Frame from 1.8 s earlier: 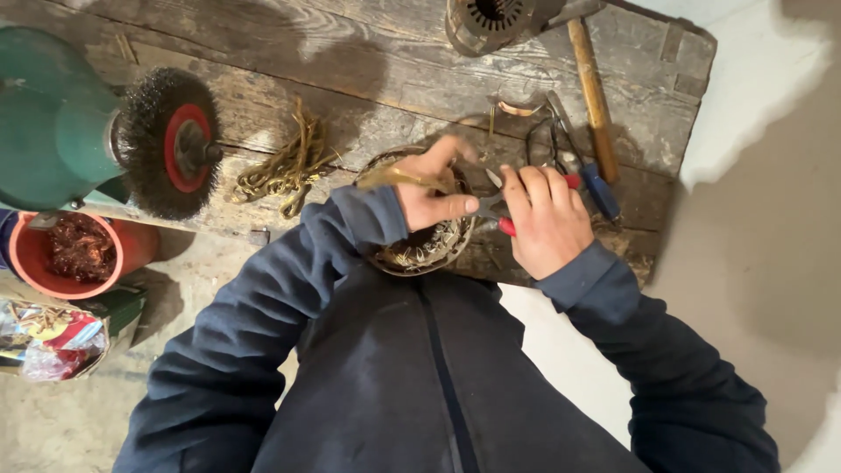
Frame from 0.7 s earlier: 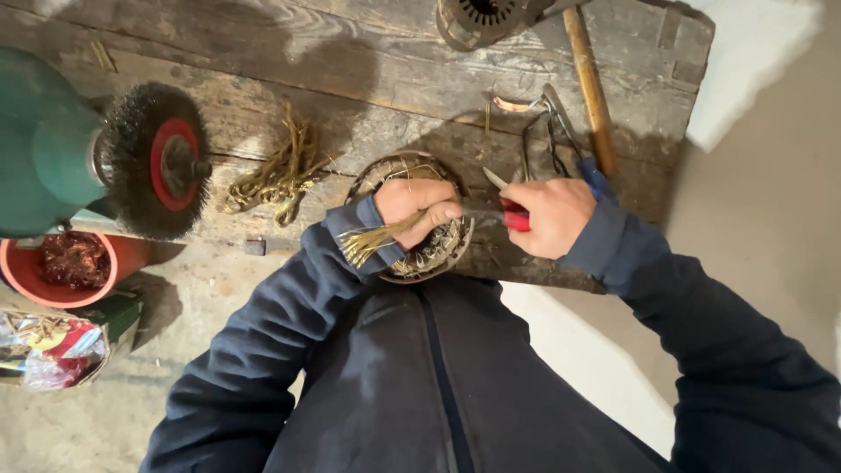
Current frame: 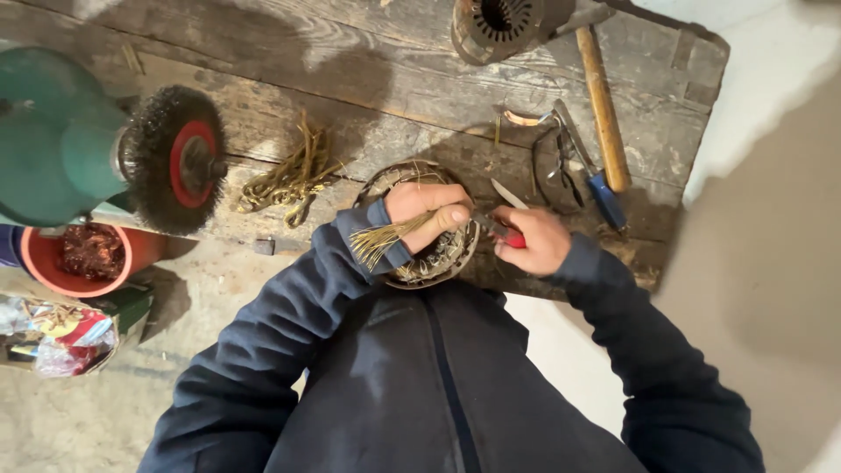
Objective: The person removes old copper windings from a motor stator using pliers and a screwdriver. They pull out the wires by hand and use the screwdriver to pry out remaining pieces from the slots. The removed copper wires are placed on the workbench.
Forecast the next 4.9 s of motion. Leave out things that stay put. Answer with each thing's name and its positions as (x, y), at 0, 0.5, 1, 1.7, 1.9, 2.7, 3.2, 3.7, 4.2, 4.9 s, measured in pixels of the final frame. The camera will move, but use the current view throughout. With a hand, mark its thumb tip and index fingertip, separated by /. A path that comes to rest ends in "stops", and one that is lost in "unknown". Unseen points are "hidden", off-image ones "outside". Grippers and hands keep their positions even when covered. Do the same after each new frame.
red-handled pliers: (502, 233) (500, 220) (508, 229) (490, 180) (492, 179) (500, 173) stops
bundle of copper wire: (398, 231) (397, 227) (391, 228) (333, 253) (360, 277) (416, 212) (462, 224) (472, 223) (437, 222) (438, 214)
left hand: (467, 217)/(466, 216) (468, 205)/(462, 213) (476, 198)/(473, 207) (408, 202)/(403, 216) (433, 234)/(432, 220) (317, 231)/(306, 188) (457, 234)/(422, 219) (469, 242)/(459, 252) (403, 233)/(398, 261) (428, 235)/(432, 233)
right hand: (495, 252)/(492, 221) (516, 225)/(504, 184) (498, 240)/(492, 205) (483, 193)/(498, 162) (440, 239)/(441, 193) (476, 201)/(484, 190) (485, 227)/(495, 211) (479, 235)/(483, 220) (467, 249)/(455, 234) (433, 216)/(409, 208)

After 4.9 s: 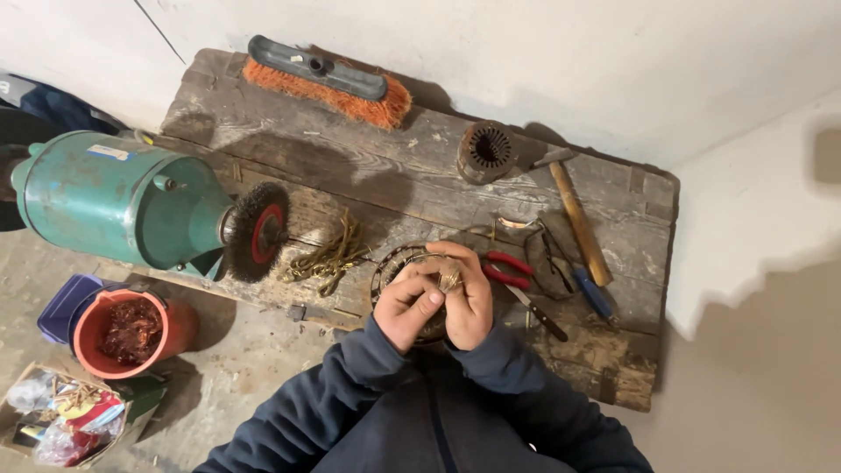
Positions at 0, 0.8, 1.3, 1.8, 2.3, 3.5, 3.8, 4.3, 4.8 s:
bundle of copper wire: (448, 279) (424, 284) (419, 300) (437, 339) (429, 330) (401, 326) (323, 257) hidden hidden
left hand: (440, 298)/(442, 300) (418, 297)/(426, 310) (422, 313)/(415, 325) (407, 340)/(408, 333) (416, 337)/(413, 330) (397, 336)/(387, 326) (324, 258)/(323, 249) (416, 278)/(423, 259) (413, 279)/(418, 262)
right hand: (444, 274)/(427, 268) (440, 288)/(447, 230) (458, 293)/(428, 277) (444, 330)/(459, 363) (438, 333)/(444, 343) (416, 328)/(430, 368) (457, 290)/(455, 280) (418, 281)/(431, 272) (418, 282)/(430, 281)

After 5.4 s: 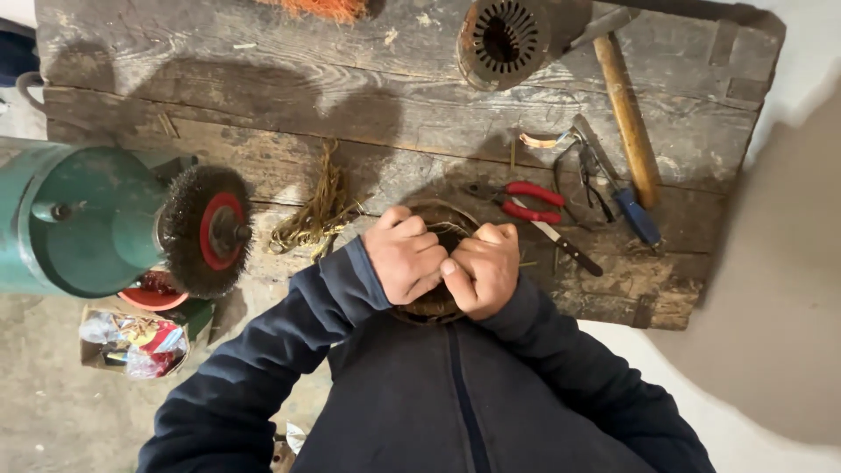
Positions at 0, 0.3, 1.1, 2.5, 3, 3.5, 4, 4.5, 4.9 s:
round motor stator with windings: (435, 259) (436, 259) (438, 260) (447, 265) (444, 266) (443, 271) (438, 286) stops
bundle of copper wire: hidden hidden (449, 272) (434, 279) (405, 293) (370, 233) (447, 306) (435, 305) (438, 309)
left hand: (440, 275)/(430, 265) (439, 273)/(427, 266) (448, 277)/(436, 267) (444, 291)/(436, 267) (390, 284)/(382, 281) (304, 266)/(323, 270) (423, 293)/(434, 304) (429, 307)/(434, 307) (442, 340)/(433, 333)
right hand: (445, 262)/(460, 274) (446, 273)/(461, 277) (449, 275)/(468, 286) (462, 296)/(500, 236) (486, 291)/(505, 222) (490, 269)/(497, 260) (457, 329)/(447, 304) (449, 319)/(445, 310) (458, 321)/(464, 312)

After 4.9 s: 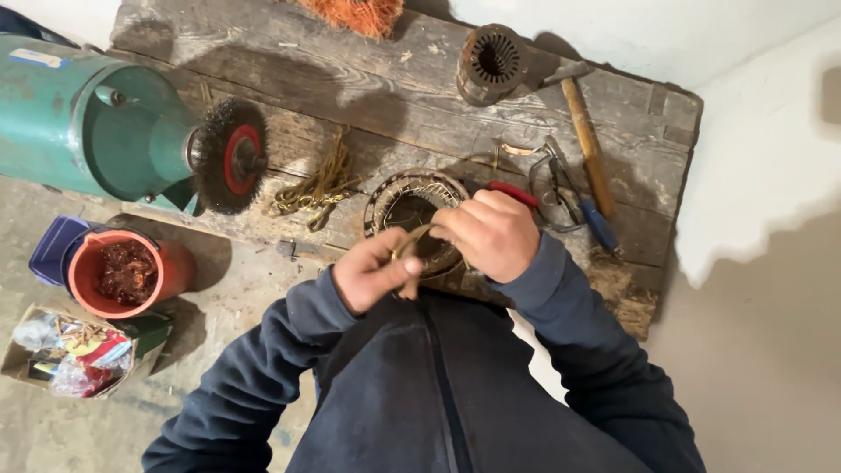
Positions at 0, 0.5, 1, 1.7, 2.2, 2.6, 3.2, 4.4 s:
bundle of copper wire: (418, 235) (429, 216) (432, 233) (426, 237) (427, 276) (435, 273) (436, 286) (421, 306)
left hand: (418, 272)/(410, 275) (395, 228)/(413, 244) (446, 272)/(454, 233) (432, 258)/(440, 269) (425, 294)/(434, 273) (408, 283)/(410, 272) (428, 301)/(419, 292) (418, 326)/(411, 325)
right hand: (435, 238)/(440, 225) (456, 223)/(443, 235) (447, 229)/(435, 228) (451, 225)/(447, 215) (452, 271)/(434, 257) (450, 275)/(457, 308) (440, 290)/(458, 285) (444, 316)/(440, 269)

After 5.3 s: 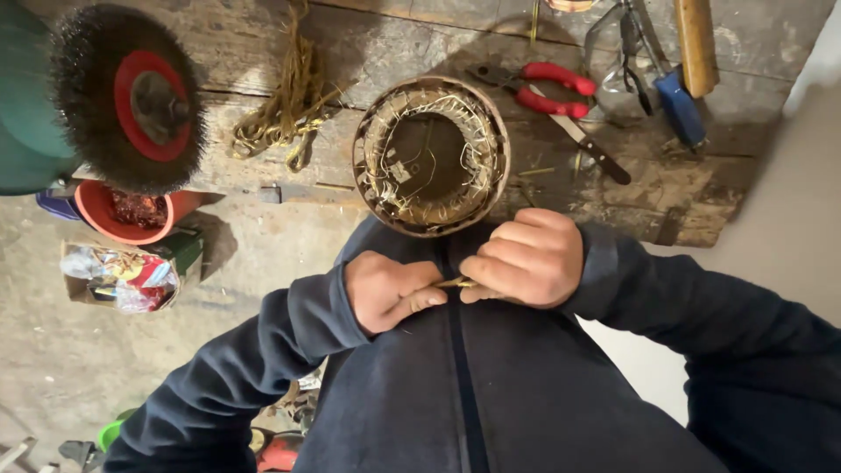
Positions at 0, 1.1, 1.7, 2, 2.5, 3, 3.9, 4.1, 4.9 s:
round motor stator with windings: (431, 155) (437, 155) (430, 156) (431, 156) (428, 158) (433, 156) (455, 150) (461, 149) (446, 165)
bundle of copper wire: (452, 282) (293, 133) hidden hidden hidden hidden hidden hidden hidden
left hand: (442, 300)/(444, 286) (306, 144)/(279, 113) (426, 226)/(429, 218) (427, 231)/(435, 221) (423, 210)/(432, 193) (419, 254)/(433, 209) (429, 196)/(430, 188) (439, 169)/(440, 163) (298, 256)/(297, 250)
right hand: (459, 292)/(465, 260) (498, 218)/(500, 191) (513, 170)/(519, 152) (509, 181)/(514, 165) (499, 194)/(501, 179) (467, 225)/(466, 207) (451, 226)/(452, 199) (477, 209)/(480, 192) (447, 212)/(440, 204)

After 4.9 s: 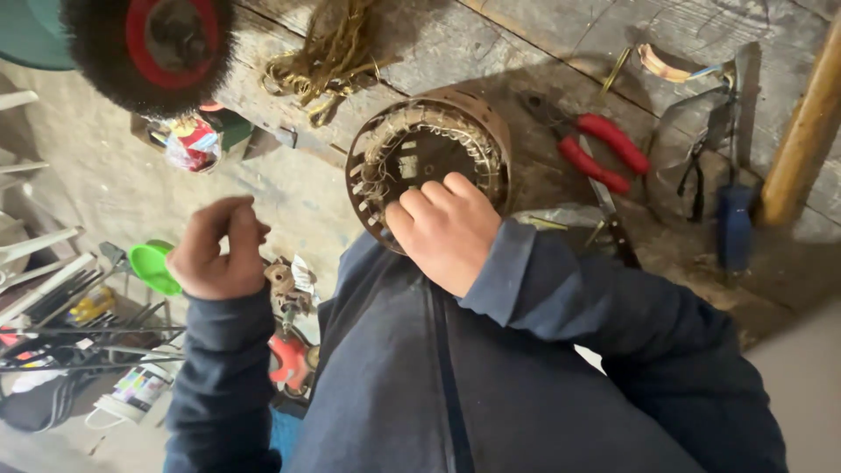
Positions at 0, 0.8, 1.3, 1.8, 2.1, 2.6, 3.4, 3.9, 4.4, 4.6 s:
round motor stator with windings: (427, 171) (378, 188) (340, 185) (345, 182) (356, 187) (369, 181) (381, 199) (379, 197) (372, 191) (373, 190)
left hand: (241, 207)/(244, 201) (288, 150)/(281, 120) (315, 189)/(297, 155) (272, 180)/(263, 159) (315, 183)/(310, 155) (313, 167)/(315, 143) (376, 154)/(396, 120) (368, 144)/(384, 130) (369, 147)/(369, 103) (363, 125)/(378, 99)
right hand: (406, 223)/(404, 211) (361, 215)/(368, 214) (380, 166)/(377, 132) (395, 193)/(402, 188) (404, 188)/(426, 175) (424, 181)/(433, 174) (412, 195)/(422, 189) (413, 175)/(423, 151) (403, 165)/(407, 155) (411, 166)/(411, 156)

